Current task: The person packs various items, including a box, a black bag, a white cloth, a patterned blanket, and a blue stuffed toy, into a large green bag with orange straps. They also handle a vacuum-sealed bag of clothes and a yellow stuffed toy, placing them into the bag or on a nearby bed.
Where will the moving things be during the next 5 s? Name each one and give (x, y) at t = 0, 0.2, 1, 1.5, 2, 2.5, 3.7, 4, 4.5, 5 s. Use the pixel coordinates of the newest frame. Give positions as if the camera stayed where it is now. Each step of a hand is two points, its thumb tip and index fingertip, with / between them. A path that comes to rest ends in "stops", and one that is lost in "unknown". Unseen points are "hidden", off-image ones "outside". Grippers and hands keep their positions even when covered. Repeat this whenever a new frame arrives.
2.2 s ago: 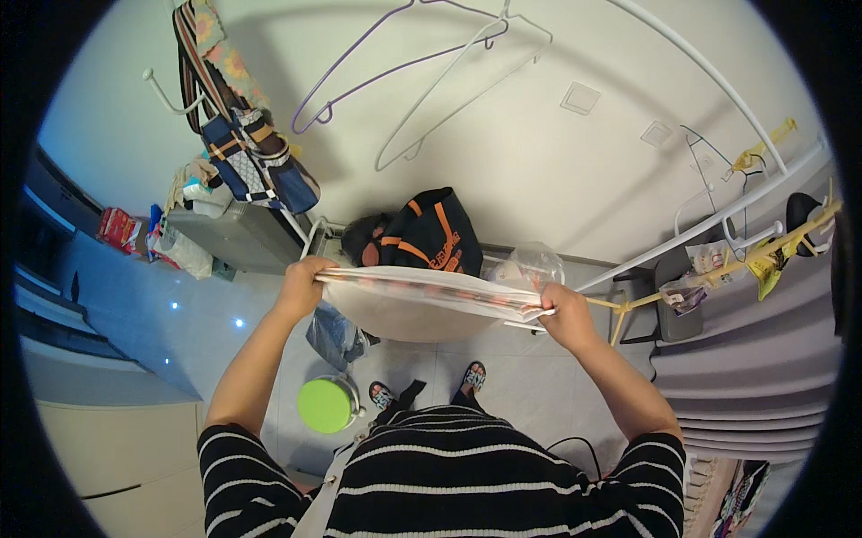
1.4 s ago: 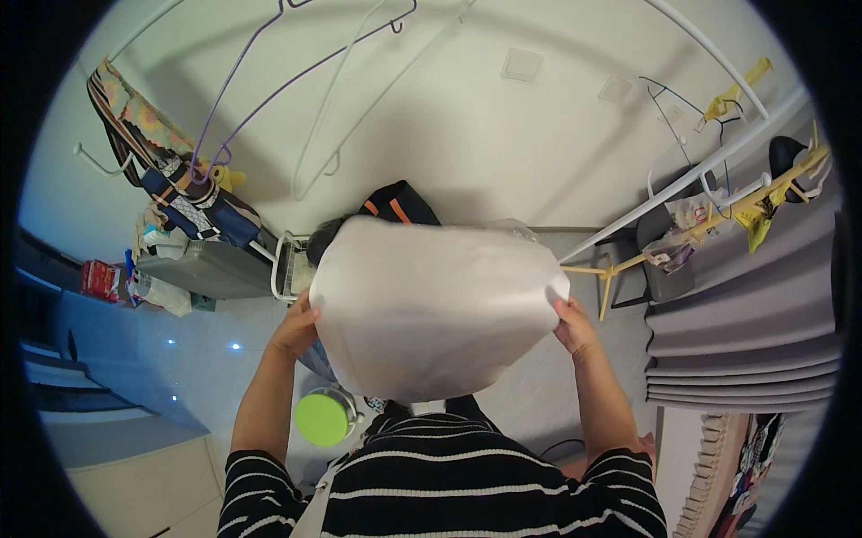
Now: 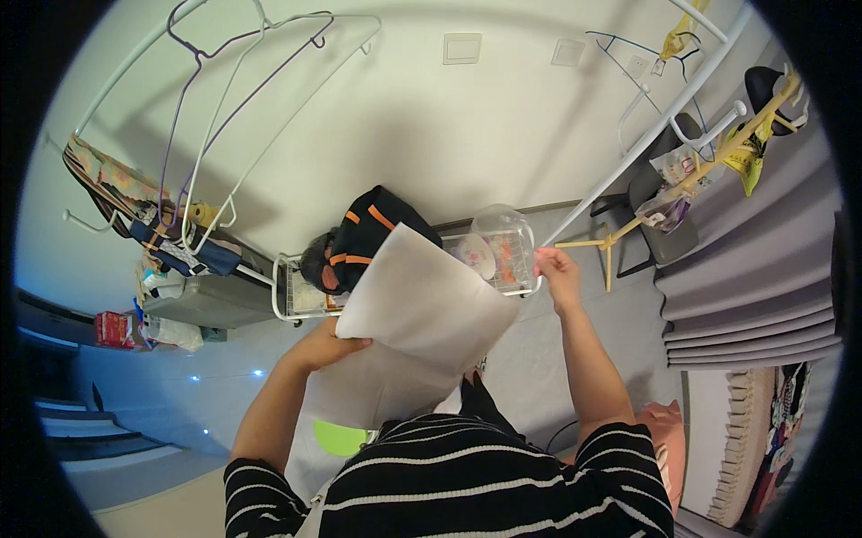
white folded cloth: (411, 323) (381, 306) (379, 296) (380, 303) (368, 331) (387, 366) (360, 360) (373, 343) (363, 353) (442, 301)
left hand: (369, 343)/(371, 331) (350, 321)/(354, 302) (287, 303)/(305, 292) (319, 322)/(285, 277) (314, 351)/(313, 340) (377, 322)/(391, 317) (335, 319)/(364, 311) (332, 309)/(368, 302) (334, 307)/(378, 304) (400, 281)/(421, 283)
right hand: (526, 266)/(526, 256) (483, 286)/(474, 288) (469, 267)/(441, 259) (442, 300)/(479, 234) (428, 352)/(429, 332) (379, 333)/(370, 316) (355, 375)/(348, 351) (379, 298)/(354, 313) (357, 324)/(361, 332) (449, 285)/(454, 278)

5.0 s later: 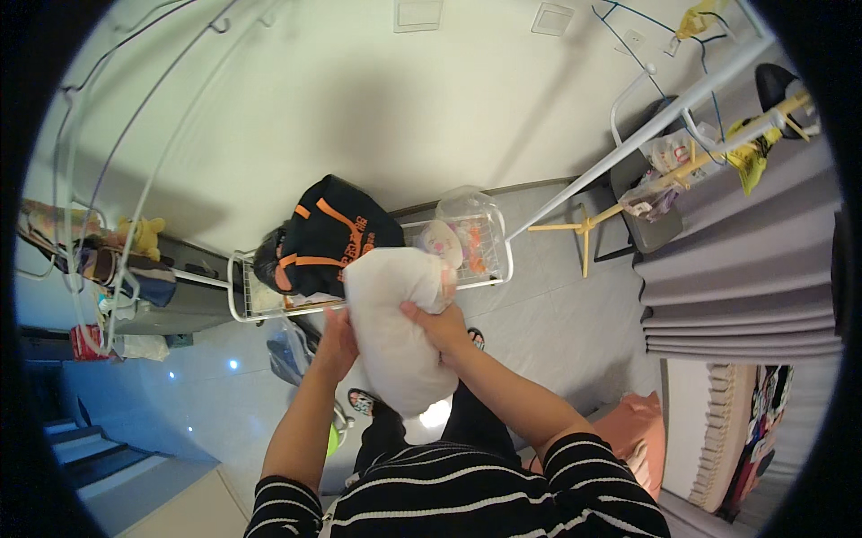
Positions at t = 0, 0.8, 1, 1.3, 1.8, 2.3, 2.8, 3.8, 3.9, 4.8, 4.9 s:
white folded cloth: (399, 325) (464, 253) (463, 255) (510, 232) (447, 268) (472, 256) (476, 252) (424, 263) (423, 263) (473, 207) (464, 212)
clear plastic bag with orange print: (471, 226) (471, 226) (463, 213) (459, 205) (405, 201) (417, 228) (405, 230) (411, 202) (412, 203) (433, 252) (440, 251)
left hand: (346, 308)/(375, 300) (420, 289)/(411, 278) (426, 279)/(420, 266) (425, 270)/(417, 256) (416, 231)/(424, 227) (414, 228)/(422, 224) (390, 274)/(388, 274) (388, 255)/(383, 242) (388, 256)/(384, 243) (411, 260)/(416, 254) (411, 258)/(418, 251)
right hand: (405, 309)/(413, 294) (469, 249)/(466, 247) (470, 247)/(463, 243) (510, 227)/(511, 214) (455, 264)/(450, 248) (489, 247)/(471, 232) (487, 244)/(480, 237) (424, 241)/(418, 238) (425, 239)/(418, 236) (483, 216)/(482, 209) (475, 218)/(480, 211)

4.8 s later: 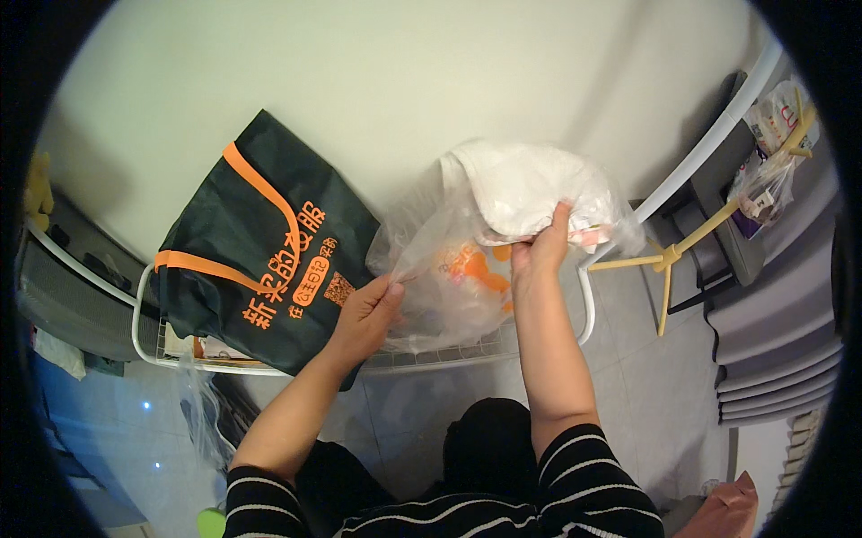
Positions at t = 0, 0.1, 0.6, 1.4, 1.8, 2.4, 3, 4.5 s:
white folded cloth: (532, 191) (514, 198) (537, 243) (517, 263) stops
clear plastic bag with orange print: (451, 262) (470, 261) (498, 283) (516, 269) (516, 268) (482, 332) (468, 340) (504, 329)
white and lilac plush toy: (451, 299) (451, 299) (451, 299) (455, 276) (385, 199) (510, 214) (505, 281) (473, 304)
dark green tote bag with orange straps: (267, 245) (267, 245) (267, 245) (267, 245) (267, 245) (267, 245) (267, 245) (265, 270)
left hand: (395, 283)/(410, 273) (396, 277)/(414, 266) (445, 324)/(465, 321) (449, 299)/(431, 303) (374, 239)/(372, 228) (432, 322)/(408, 306) (410, 293)/(424, 290) (249, 307)/(209, 295)
right hand: (557, 201)/(548, 197) (541, 203)/(545, 197) (522, 238)/(522, 225) (460, 359)/(459, 316) (486, 312)/(488, 293) (532, 233)/(551, 210) (511, 286)/(509, 264) (357, 297)/(384, 261)

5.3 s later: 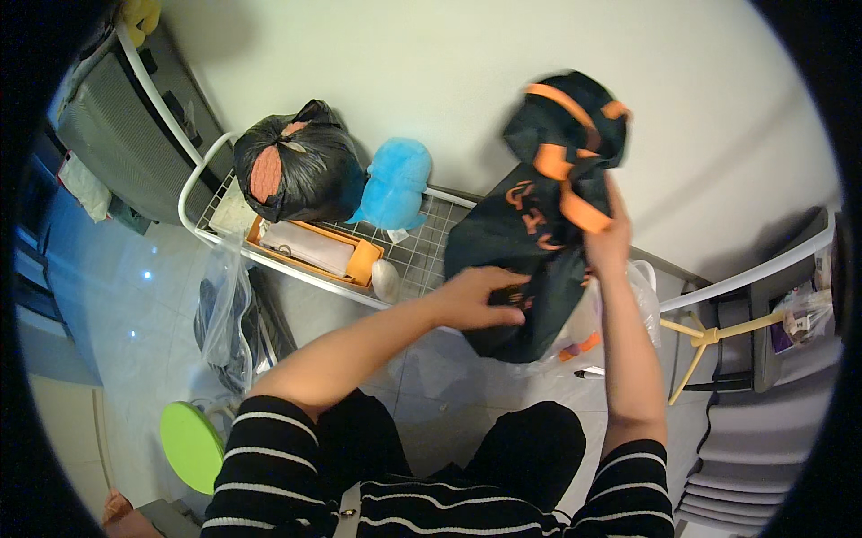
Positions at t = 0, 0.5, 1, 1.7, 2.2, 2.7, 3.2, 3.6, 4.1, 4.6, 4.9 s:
clear plastic bag with orange print: (593, 336) (593, 336) (593, 336) (593, 336) (661, 282) (654, 279) (596, 284) (629, 278) (656, 289) (618, 324) (610, 308)
dark green tote bag with orange straps: (539, 229) (554, 229) (496, 132) (453, 160) stops
blue Stitch plush toy: (393, 184) (404, 174) (322, 183) (341, 268) (638, 299) (632, 295) (627, 311) stops
small beige oval object: (385, 280) (385, 280) (385, 280) (422, 270) (501, 265) (595, 261) (684, 257) (684, 257) hidden hidden hidden
left hand: (514, 309)/(517, 276) (415, 210)/(384, 167) (294, 207)/(302, 189) (286, 238)/(318, 232) (582, 251)/(589, 274) (592, 292)/(572, 256) (581, 368)/(595, 327) (591, 202)/(601, 196) (627, 175)/(621, 176) (641, 291)/(656, 286) (629, 250)/(648, 233)
right hand: (586, 216)/(608, 177) (594, 235)/(621, 202) (478, 156)/(486, 108) (419, 288)/(416, 261) (635, 270)/(649, 245) (662, 254)/(683, 220) (678, 255)/(701, 236) (723, 219)/(722, 224) (721, 242)/(720, 249) (608, 269)/(628, 236) (633, 251)/(616, 254)

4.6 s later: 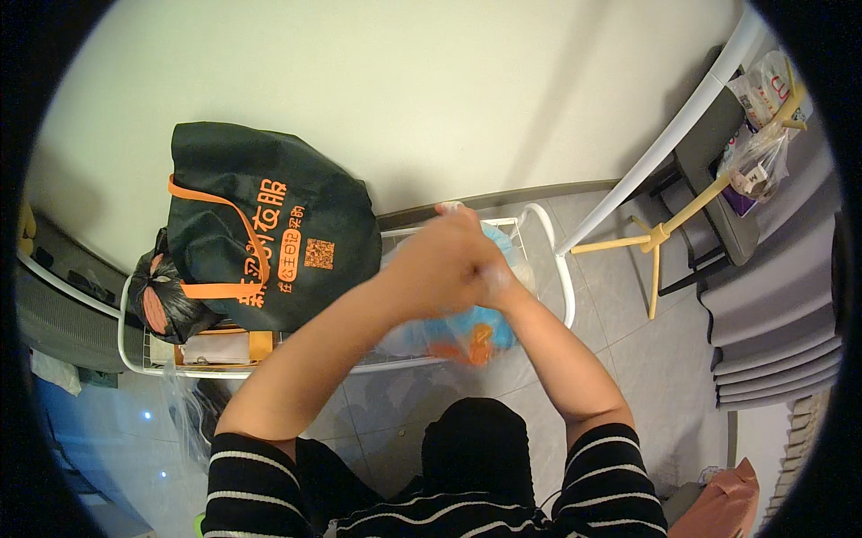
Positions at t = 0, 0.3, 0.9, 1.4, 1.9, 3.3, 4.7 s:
clear plastic bag with orange print: (458, 320) (439, 308) (425, 308) (419, 327) (450, 297) (460, 304) (452, 300)
left hand: (472, 270)/(494, 252) (439, 231)/(454, 198) (485, 279)/(476, 259) (478, 246)/(482, 268) (395, 263)/(389, 275) (457, 287)/(471, 268) (461, 276)/(457, 277)
right hand: (437, 258)/(445, 210) (456, 224)/(447, 233) (475, 252)/(472, 256) (477, 270)/(477, 267) (520, 287)/(529, 296) (454, 283)/(450, 280) (471, 286)/(469, 275)

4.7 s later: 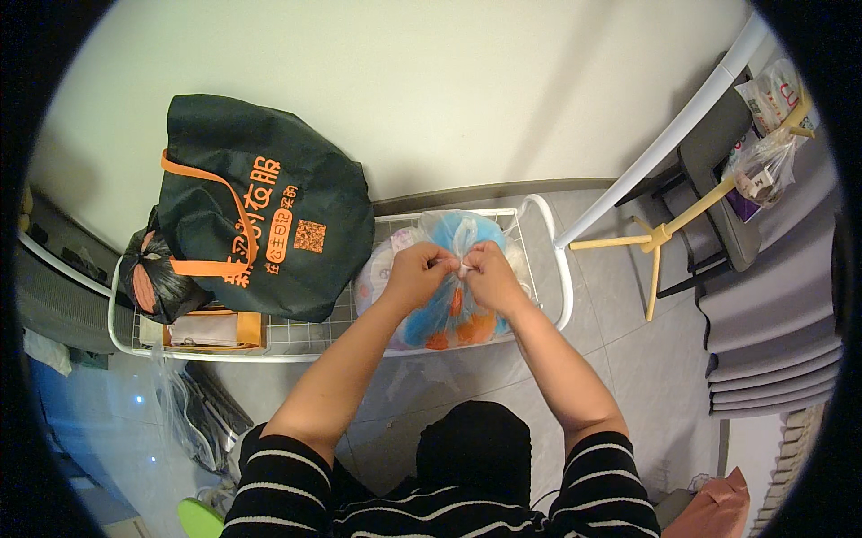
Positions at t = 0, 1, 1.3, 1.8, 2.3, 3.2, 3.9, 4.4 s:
clear plastic bag with orange print: (442, 285) (441, 272) (441, 266) (439, 266) (351, 317) (351, 293) hidden hidden
clear packet of grey, white and blue clothes: (205, 410) (205, 410) (205, 410) (205, 410) (205, 410) (108, 400) (425, 187) (482, 256)
left hand: (453, 262)/(448, 263) (409, 271)/(381, 249) (434, 283)/(424, 282) (457, 314)/(457, 290) (189, 398)/(154, 386) (66, 422)/(68, 414) (287, 67)/(337, 76) (368, 200)/(405, 217)
right hand: (463, 273)/(461, 262) (485, 279)/(510, 257) (504, 228)/(510, 227) (460, 260)/(484, 212) (383, 283)/(361, 249) (238, 365)/(227, 326) (581, 277)/(538, 246) (542, 289)/(522, 280)

